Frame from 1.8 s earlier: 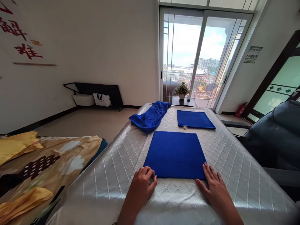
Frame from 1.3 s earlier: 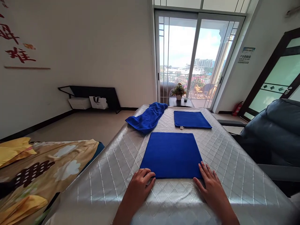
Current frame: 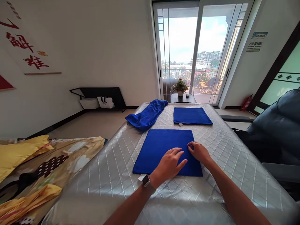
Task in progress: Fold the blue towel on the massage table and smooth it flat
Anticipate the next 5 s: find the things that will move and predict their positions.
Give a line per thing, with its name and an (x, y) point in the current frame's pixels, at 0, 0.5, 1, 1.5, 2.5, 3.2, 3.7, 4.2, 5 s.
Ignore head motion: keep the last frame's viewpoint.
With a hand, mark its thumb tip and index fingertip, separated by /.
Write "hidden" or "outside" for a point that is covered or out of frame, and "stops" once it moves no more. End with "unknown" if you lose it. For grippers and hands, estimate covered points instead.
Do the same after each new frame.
left hand: (186, 161)/(185, 153) (188, 154)/(183, 144) (158, 148)/(153, 141) (152, 148)/(147, 140) (151, 148)/(147, 140) (191, 143)/(189, 135) (169, 140)/(167, 134) (156, 139)/(153, 133) (156, 139)/(152, 133)
right hand: (189, 146)/(187, 146) (191, 147)/(188, 145) (190, 147)/(188, 146) (190, 146)/(188, 146) (186, 140)/(189, 134) (186, 140)/(188, 134) (186, 140)/(189, 134) (186, 141)/(190, 134) (184, 135)/(188, 130)

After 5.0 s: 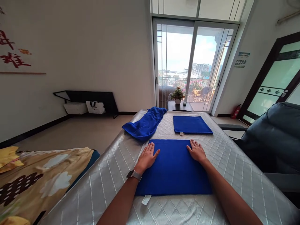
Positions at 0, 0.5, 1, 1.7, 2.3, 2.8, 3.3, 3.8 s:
left hand: (159, 150)/(153, 143) (158, 150)/(153, 143) (171, 143)/(165, 139) (190, 146)/(187, 140) (161, 145)/(157, 139) stops
right hand: (188, 145)/(190, 140) (188, 145)/(190, 139) (188, 145)/(189, 139) (189, 146)/(189, 139) (188, 146)/(190, 140) (188, 146)/(190, 140) (190, 145)/(192, 138) (189, 154)/(193, 146)

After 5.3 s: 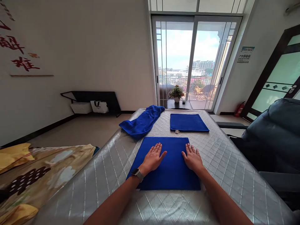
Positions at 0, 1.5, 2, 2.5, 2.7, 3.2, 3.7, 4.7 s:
left hand: (165, 153)/(162, 145) (151, 152)/(146, 144) (186, 161)/(184, 151) (178, 160)/(174, 150) (163, 161)/(161, 150) (146, 168)/(145, 155) (147, 168)/(145, 155) (190, 177)/(190, 162)
right hand: (183, 152)/(187, 144) (183, 161)/(187, 152) stops

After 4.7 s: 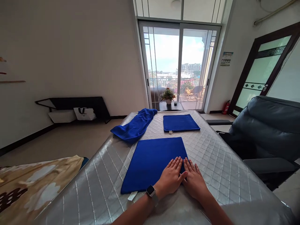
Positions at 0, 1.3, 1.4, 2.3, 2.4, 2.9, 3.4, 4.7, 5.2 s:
left hand: (186, 173)/(185, 160) (132, 186)/(134, 185) (133, 187)/(134, 189) (140, 196)/(135, 191) (140, 198)/(136, 192) (137, 197)/(136, 192) (141, 201)/(135, 194) (127, 189)/(131, 183) unknown
right hand: (182, 175)/(184, 161) (183, 176)/(181, 174) (182, 179)/(181, 180) (188, 182)/(186, 183) (188, 181)/(186, 182) (189, 182)/(186, 180) (194, 182)/(188, 179) (196, 182)/(190, 171) (206, 185)/(198, 175)

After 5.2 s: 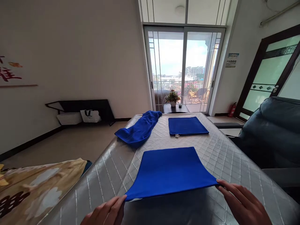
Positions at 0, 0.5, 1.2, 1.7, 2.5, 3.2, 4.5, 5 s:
blue towel: (171, 173) (187, 175) (187, 105) (186, 124) (198, 141) (188, 108) (187, 126) (187, 126)

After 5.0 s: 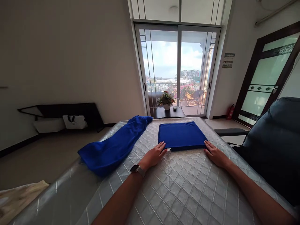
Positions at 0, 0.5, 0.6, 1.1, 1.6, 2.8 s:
crumpled blue towel: (112, 151) (107, 150) (105, 152) (95, 153) hidden (124, 165)
left hand: (167, 150)/(167, 145) (106, 172)/(106, 169) (104, 165)/(104, 165) (68, 137)/(73, 140) outside (112, 166)/(119, 168)
right hand: (204, 150)/(203, 142) (207, 150)/(205, 143) (208, 150)/(207, 144) (212, 149)/(211, 146) (212, 150)/(211, 148) (160, 140)/(153, 133)

